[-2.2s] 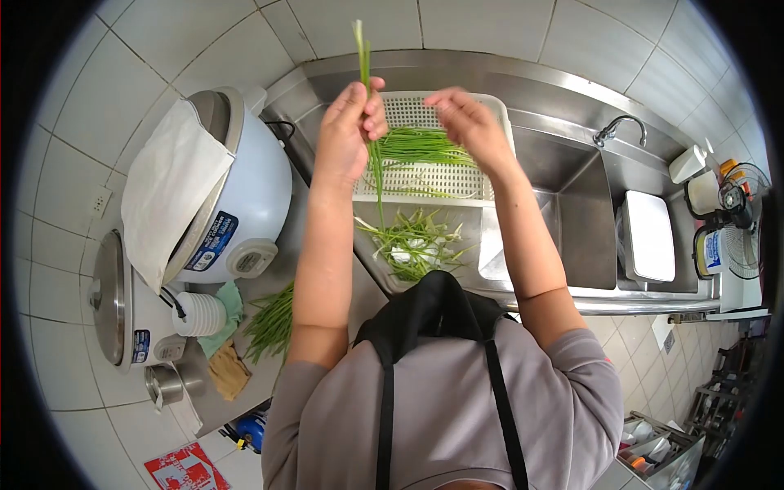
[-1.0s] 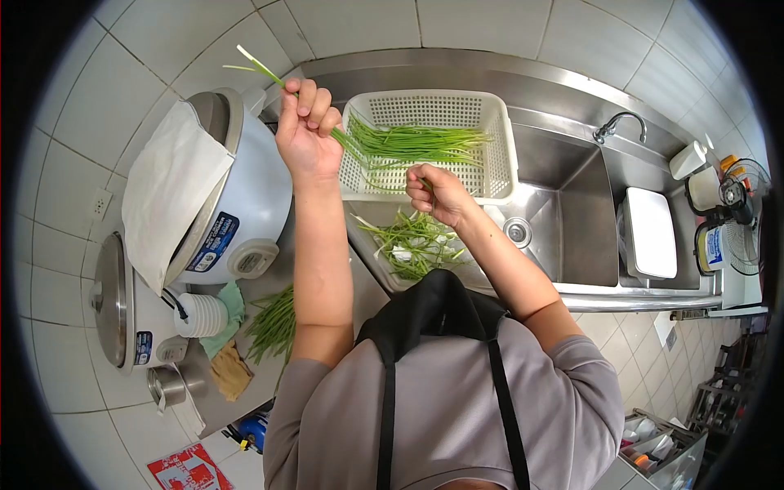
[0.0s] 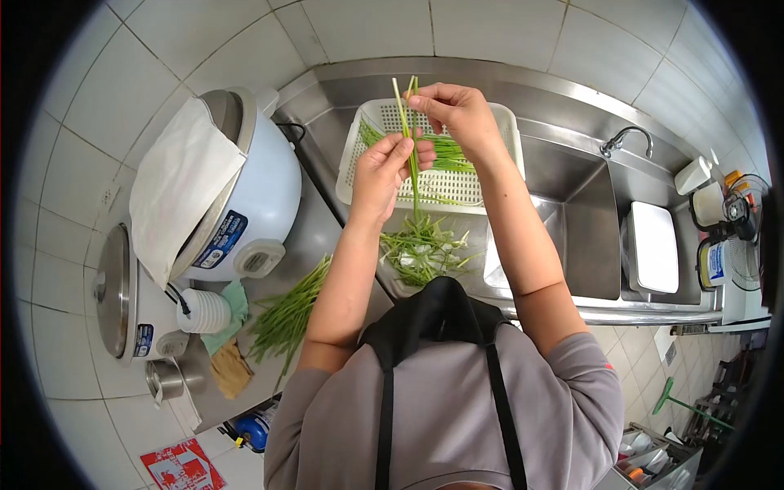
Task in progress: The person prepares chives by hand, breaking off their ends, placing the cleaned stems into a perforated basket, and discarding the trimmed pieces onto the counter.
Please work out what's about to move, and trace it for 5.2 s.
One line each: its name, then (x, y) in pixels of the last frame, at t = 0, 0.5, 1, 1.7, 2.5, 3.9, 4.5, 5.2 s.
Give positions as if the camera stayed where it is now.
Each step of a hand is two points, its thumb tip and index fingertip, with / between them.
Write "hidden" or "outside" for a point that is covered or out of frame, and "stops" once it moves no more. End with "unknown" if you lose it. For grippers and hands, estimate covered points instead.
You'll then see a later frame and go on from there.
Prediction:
green chive stalks with pale ends: (409, 145) (362, 209) hidden hidden hidden hidden hidden hidden
green chive stalk: hidden hidden hidden hidden (432, 94) (314, 118) (311, 159) hidden
left hand: (407, 139)/(419, 134) (367, 206)/(374, 207) (327, 303)/(298, 275) (335, 275)/(301, 239) (413, 93)/(416, 83) (266, 87)/(279, 74) (314, 161)/(322, 143) (312, 258)/(307, 243)
right hand: (410, 103)/(408, 102) (447, 88)/(438, 88) (450, 123)/(445, 126) (480, 171)/(482, 167) (449, 66)/(450, 67) (417, 239)/(417, 231) (451, 107)/(448, 106) (475, 173)/(477, 167)

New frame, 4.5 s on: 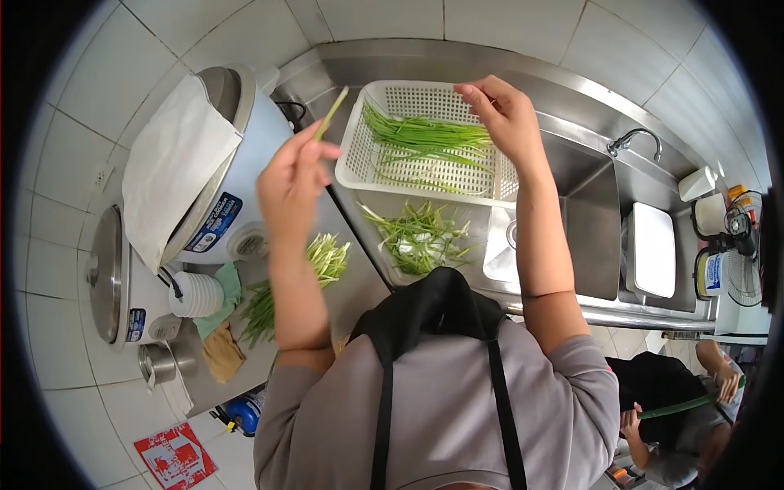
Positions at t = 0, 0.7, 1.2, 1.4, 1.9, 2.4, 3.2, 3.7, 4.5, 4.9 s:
green chive stalk: hidden hidden (458, 123) (464, 121) (444, 117) (410, 99) (425, 108) (418, 136) (401, 133) (360, 138)
left hand: (315, 144)/(323, 124) (308, 243)/(303, 228) (412, 159)/(419, 143) (459, 114)/(457, 100) (442, 108)/(445, 107) (403, 100)/(405, 101) (432, 105)/(425, 109) (431, 128)/(433, 136) (414, 129)/(406, 126) (365, 106)/(379, 106)
right hand: (464, 93)/(461, 92) (479, 161)/(481, 156) (499, 100)/(500, 100) (492, 85)/(494, 92) (463, 95)/(464, 94) (507, 96)/(511, 92) (484, 100)/(472, 87) (535, 96)/(533, 92) (465, 137)/(465, 134) (448, 170)/(449, 174)

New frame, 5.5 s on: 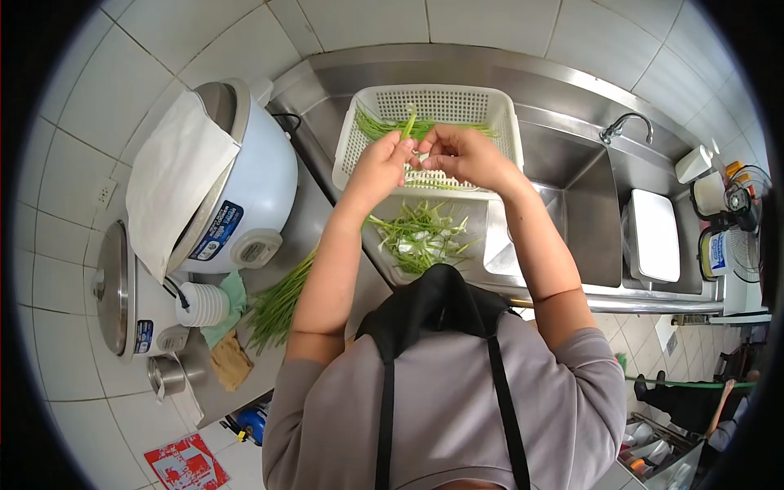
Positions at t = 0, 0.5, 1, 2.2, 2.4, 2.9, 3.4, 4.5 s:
green chive stalk: (394, 149) (393, 155) (400, 148) (400, 148) (400, 151) (358, 145) (365, 139) (333, 156)
left hand: (412, 142)/(418, 153) (421, 151)/(415, 152) (429, 151)/(421, 143) (416, 146)/(405, 148) (422, 146)/(414, 151) (327, 93)/(341, 103) (330, 99)/(346, 109) (298, 118)/(310, 131)
right hand: (429, 163)/(422, 153) (450, 143)/(446, 134) (442, 135)/(438, 134) (429, 131)/(426, 129) (427, 120)/(425, 113) (412, 188)/(405, 189) (415, 172)/(408, 178) (419, 180)/(414, 185)

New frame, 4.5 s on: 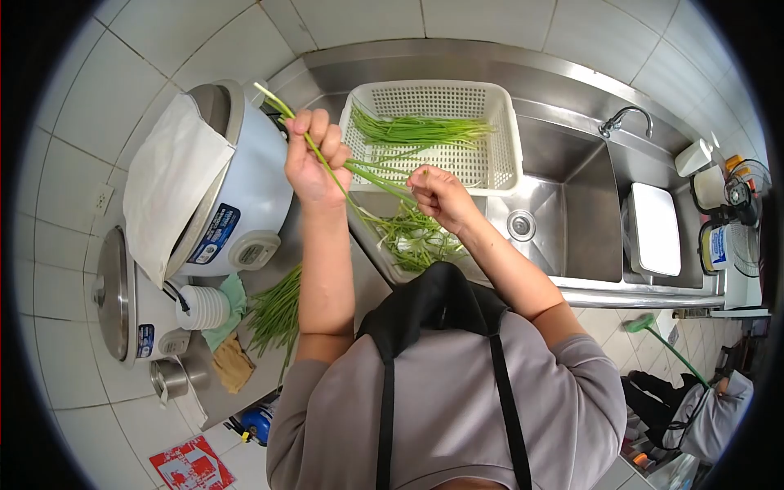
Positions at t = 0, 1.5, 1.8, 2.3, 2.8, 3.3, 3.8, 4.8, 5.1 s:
green chive stalk: hidden hidden hidden hidden (408, 115) (389, 79) (390, 90) (403, 88) (382, 88)
left hand: (291, 120)/(304, 133) (329, 292)/(296, 253) (326, 291)/(288, 253) (344, 266)/(310, 225) (416, 111)/(415, 98) (380, 46)/(408, 40) (384, 64)/(391, 55) (408, 82)/(414, 86) (385, 69)/(389, 72)
right hand: (416, 179)/(412, 183) (449, 129)/(451, 125) (466, 131)/(461, 129) (471, 133)/(466, 130) (433, 101)/(429, 98) (414, 100)/(407, 102) (412, 93)/(414, 87) (474, 49)/(474, 41) (507, 40)/(497, 36)

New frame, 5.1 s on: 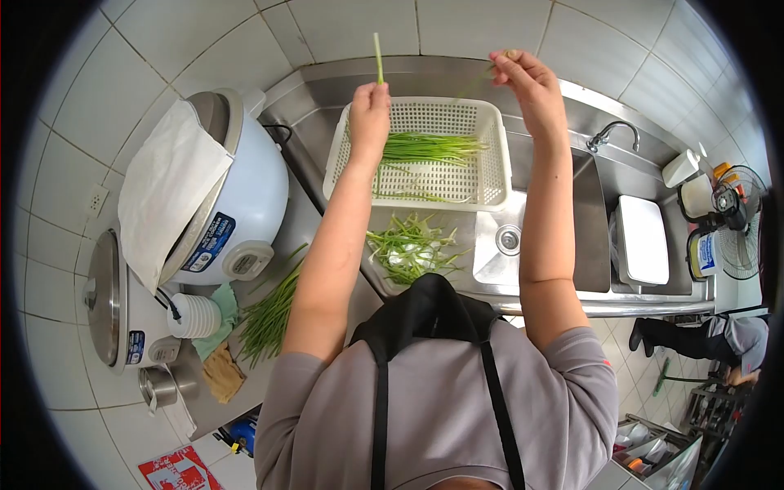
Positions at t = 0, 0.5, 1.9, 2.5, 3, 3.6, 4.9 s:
green chive stalk: (379, 104) (408, 109) (401, 132) (390, 126) (381, 127) (379, 128) (377, 113)
left hand: (383, 86)/(386, 88) (440, 104)/(436, 118) (417, 128)/(422, 118) (406, 122)/(404, 115) (397, 118)/(394, 111) (400, 117)/(393, 113) (359, 68)/(377, 77)
right hand: (500, 61)/(492, 57) (454, 100)/(453, 97) (465, 98)/(468, 97) (442, 177)/(440, 175) (412, 217)/(410, 204) (530, 83)/(534, 85) (396, 126)/(402, 125)

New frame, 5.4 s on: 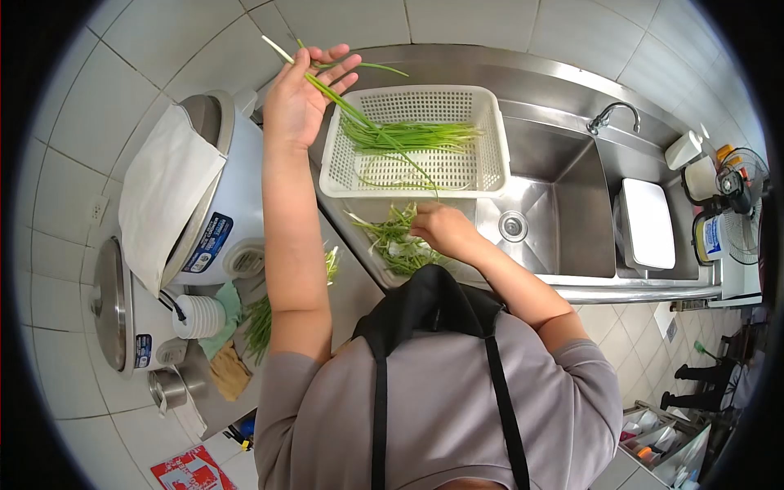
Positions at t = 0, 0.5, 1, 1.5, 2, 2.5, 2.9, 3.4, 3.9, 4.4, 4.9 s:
green chive stalk: (349, 110) (362, 110) (355, 104) (340, 111) (196, 192) (283, 288) hidden hidden hidden hidden hidden
green chive stalk: hidden hidden hidden hidden hidden hidden hidden hidden (406, 131) (426, 106) (428, 114)
left hand: (301, 50)/(322, 54) (313, 46)/(334, 55) (299, 44)/(318, 56) (274, 55)/(300, 64) (156, 169)/(192, 161) (289, 278)/(285, 266) (291, 274)/(280, 255) outside (208, 415)/(221, 381) (412, 118)/(411, 112) (382, 116)/(392, 121)
right hand: (419, 224)/(419, 225) (415, 143)/(407, 144) (431, 150)/(421, 163) (421, 176)/(423, 182) (413, 218)/(413, 207) (436, 201)/(433, 194) (436, 177)/(434, 171) (451, 142)/(451, 143) (451, 122)/(452, 120) (493, 85)/(495, 87) (510, 73)/(506, 77)

